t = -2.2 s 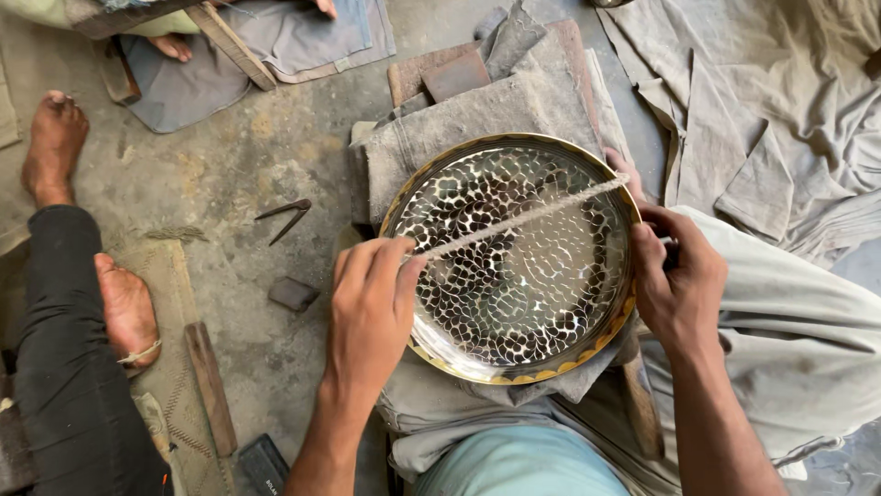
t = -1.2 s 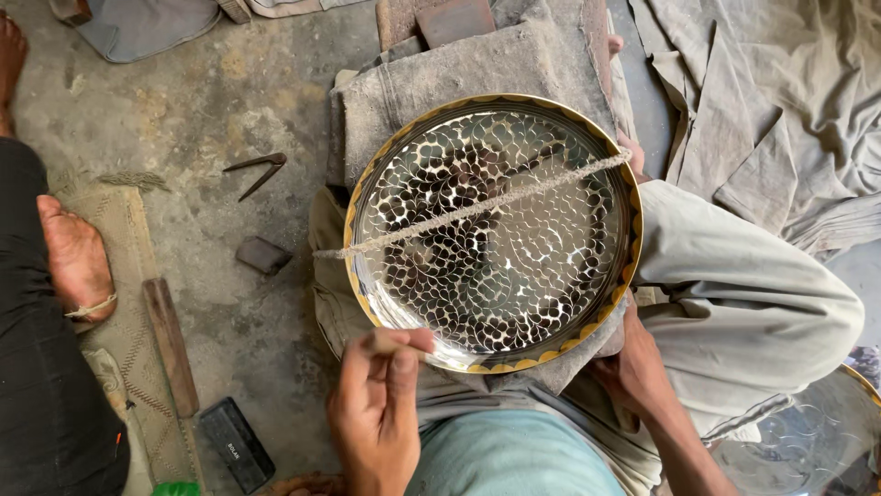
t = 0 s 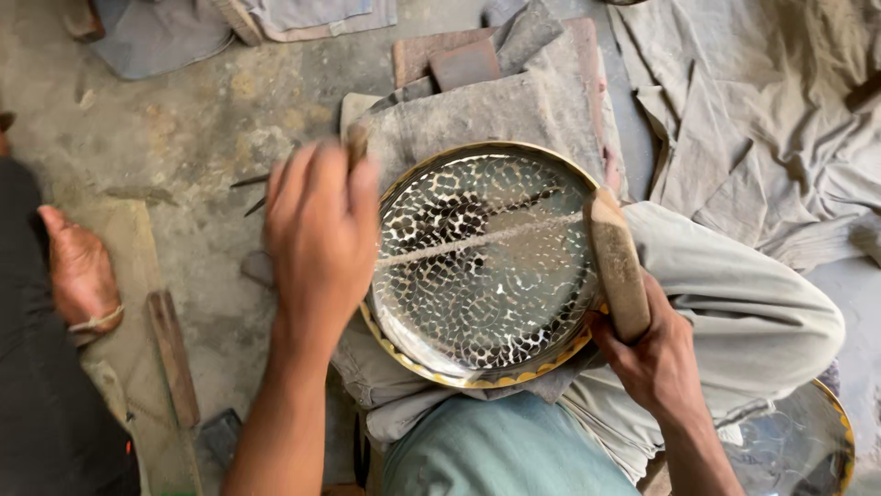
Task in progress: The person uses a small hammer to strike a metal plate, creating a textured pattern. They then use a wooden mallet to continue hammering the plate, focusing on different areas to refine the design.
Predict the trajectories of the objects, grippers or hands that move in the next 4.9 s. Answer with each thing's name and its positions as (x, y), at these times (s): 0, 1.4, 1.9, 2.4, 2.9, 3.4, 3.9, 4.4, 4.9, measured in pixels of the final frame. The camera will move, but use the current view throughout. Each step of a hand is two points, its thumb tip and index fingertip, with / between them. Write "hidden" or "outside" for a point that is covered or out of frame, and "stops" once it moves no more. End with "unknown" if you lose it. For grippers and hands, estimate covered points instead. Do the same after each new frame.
long wooden mallet stick: (619, 270) (630, 250) (531, 305) (538, 308) (528, 321) (552, 300) (550, 310) (543, 315) (528, 312)
small chisel punch: (357, 146) (445, 321) hidden hidden hidden hidden hidden hidden hidden
left hand: (369, 160)/(360, 161) (475, 316)/(459, 317) (475, 327)/(460, 322) (476, 335)/(476, 343) (478, 337)/(477, 349) (477, 339)/(479, 351) (481, 340)/(471, 338) (487, 340)/(482, 363) (476, 339)/(473, 341)
right hand: (593, 323)/(616, 274) (667, 279)/(661, 208) (547, 289)/(482, 249) (548, 303)/(481, 260) (549, 299)/(488, 258) (557, 304)/(515, 269) (558, 309)/(519, 262) (578, 309)/(537, 268) (567, 304)/(509, 255)

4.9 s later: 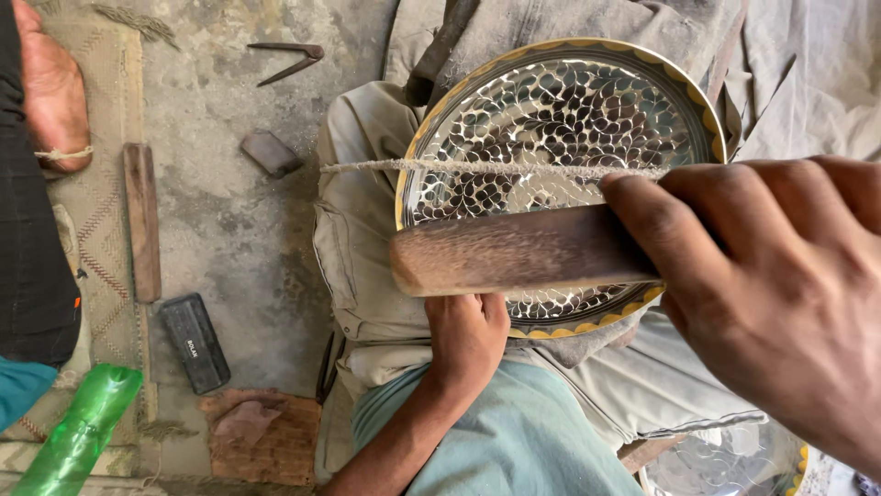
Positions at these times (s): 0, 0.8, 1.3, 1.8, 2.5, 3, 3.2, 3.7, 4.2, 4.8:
long wooden mallet stick: (647, 241) (660, 245) (673, 262) (684, 260) (690, 266) (662, 280) (662, 282) (686, 273) (688, 287) (683, 286)
left hand: (493, 282)/(489, 284) (498, 270)/(480, 264) (516, 269)/(496, 265) (510, 274)/(492, 274) (507, 282)/(496, 275) (505, 289)/(498, 296) (502, 287)/(495, 306) (503, 287)/(497, 280) (503, 288)/(494, 273) (501, 278)/(495, 263)
right hand: (658, 254)/(619, 176) (615, 255)/(579, 184) (717, 298)/(682, 190) (657, 276)/(591, 196) (684, 271)/(599, 212) (671, 291)/(608, 215) (670, 294)/(602, 218) (665, 295)/(605, 224) (674, 299)/(620, 227) (685, 301)/(629, 228)

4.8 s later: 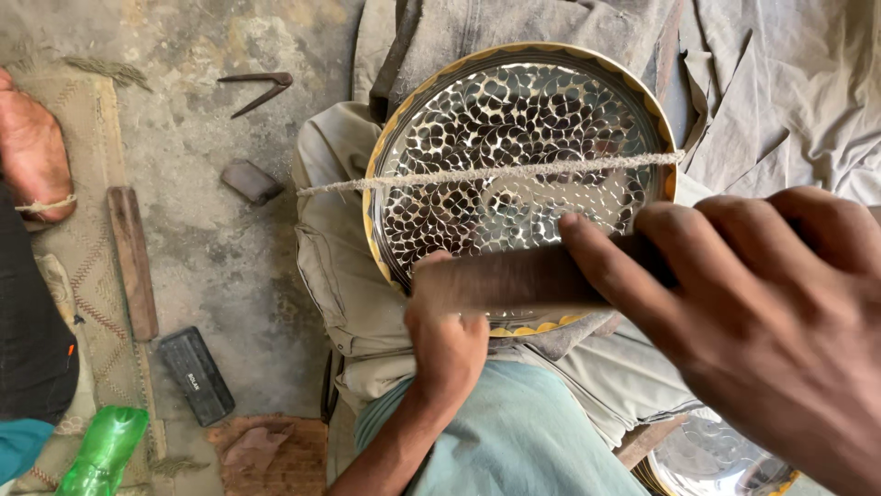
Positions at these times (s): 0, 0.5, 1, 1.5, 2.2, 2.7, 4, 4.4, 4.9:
round patterned metal plate: (520, 189) (520, 189) (520, 189) (520, 189) (520, 189) (520, 189) (520, 189) (540, 192) (536, 196)
long wooden mallet stick: (647, 269) (701, 250) (635, 220) (671, 225) (682, 230) (652, 235) (734, 153) (750, 242) (677, 270)
small chisel punch: hidden (484, 264) (483, 269) hidden hidden (288, 149) (245, 72) (305, 111) (345, 142)
beige rope: (491, 172) (491, 172) (491, 172) (491, 172) (491, 172) (481, 164) (493, 77) (498, 95) (517, 130)
left hand: (480, 280)/(473, 265) (510, 277)/(491, 263) (508, 275)/(488, 268) (509, 276)/(488, 261) (509, 275)/(493, 265) (335, 160)/(326, 159) (310, 110)/(269, 106) (379, 143)/(331, 115) (410, 161)/(360, 149)
right hand: (653, 283)/(587, 217) (722, 261)/(667, 211) (657, 236)/(602, 171) (662, 244)/(617, 165) (672, 241)/(619, 177) (624, 293)/(647, 216) (696, 170)/(741, 95) (686, 257)/(717, 221) (629, 282)/(652, 253)

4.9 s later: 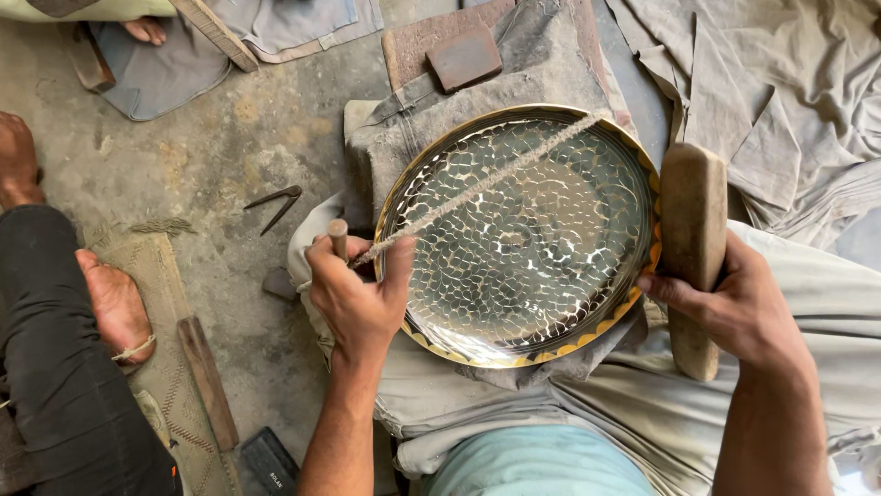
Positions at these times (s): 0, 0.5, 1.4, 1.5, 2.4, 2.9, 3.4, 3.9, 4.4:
long wooden mallet stick: (692, 259) (791, 248) (679, 240) (676, 252) (642, 258) (643, 279) (631, 286) (633, 297) (692, 239)
small chisel punch: (339, 242) (420, 353) (510, 313) (510, 318) hidden hidden hidden hidden (493, 313)
beige rope: (475, 190) (456, 199) stops
left hand: (397, 241)/(354, 243) (448, 348)/(432, 342) (532, 315)/(521, 312) (533, 317)/(520, 313) (530, 323)/(512, 314) (523, 323)/(518, 339) (524, 323)/(510, 328) (522, 325)/(518, 327) (520, 311)/(505, 310)
right hand: (649, 285)/(663, 249) (735, 261)/(753, 243) (695, 264)/(674, 183) (677, 265)/(652, 189) (674, 268)/(613, 194) (677, 289)/(619, 220) (668, 300)/(622, 228) (673, 301)/(610, 234) (709, 256)/(661, 201)

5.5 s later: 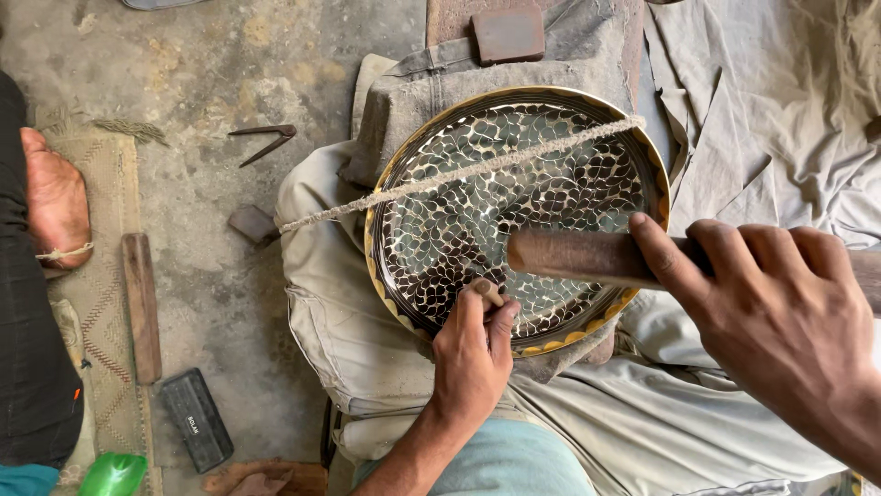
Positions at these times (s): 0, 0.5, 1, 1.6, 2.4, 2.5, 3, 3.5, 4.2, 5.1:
long wooden mallet stick: (695, 265) (639, 253) (654, 261) (652, 268) (652, 276) (651, 277) (653, 285) (660, 295) (671, 282) (652, 259)
right hand: (715, 277)/(652, 220) (671, 281)/(624, 211) (649, 275)/(618, 200) (680, 293)/(624, 219) (650, 288)/(618, 217) (642, 291)/(624, 220) (661, 297)/(626, 234) (702, 316)/(649, 244) (687, 301)/(631, 230) (655, 272)/(609, 216)

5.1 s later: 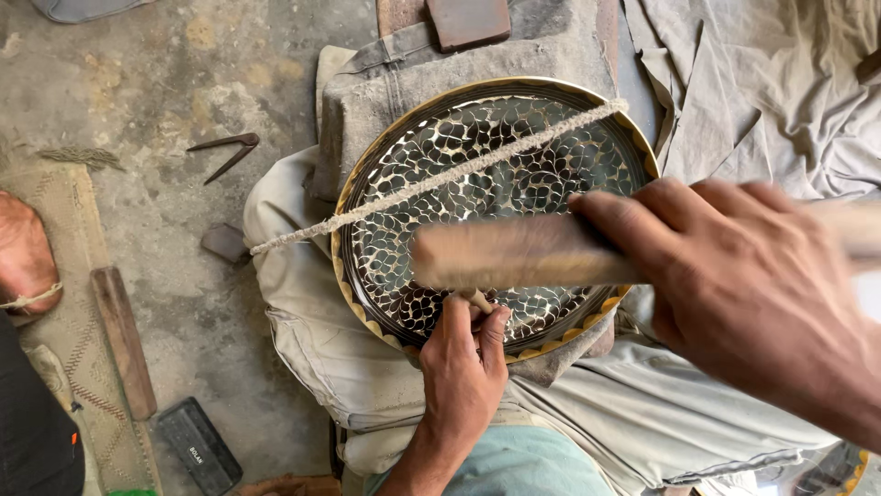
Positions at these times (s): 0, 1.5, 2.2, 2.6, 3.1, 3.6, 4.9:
long wooden mallet stick: (647, 245) (645, 267) (655, 278) (661, 283) (671, 196) (678, 273) (646, 205)
small chisel punch: (479, 300) hidden (492, 306) (495, 306) (496, 288) (471, 291) (491, 289)
left hand: (504, 308)/(487, 306) (505, 310)/(489, 298) (507, 309)/(495, 309) (504, 312)/(496, 297) (511, 301)/(496, 286) (493, 300)/(479, 290) (512, 310)/(492, 302)
right hand: (652, 258)/(597, 202) (677, 280)/(615, 212) (670, 299)/(624, 228) (705, 310)/(634, 234) (682, 264)/(677, 172) (712, 284)/(657, 214) (681, 257)/(671, 191)

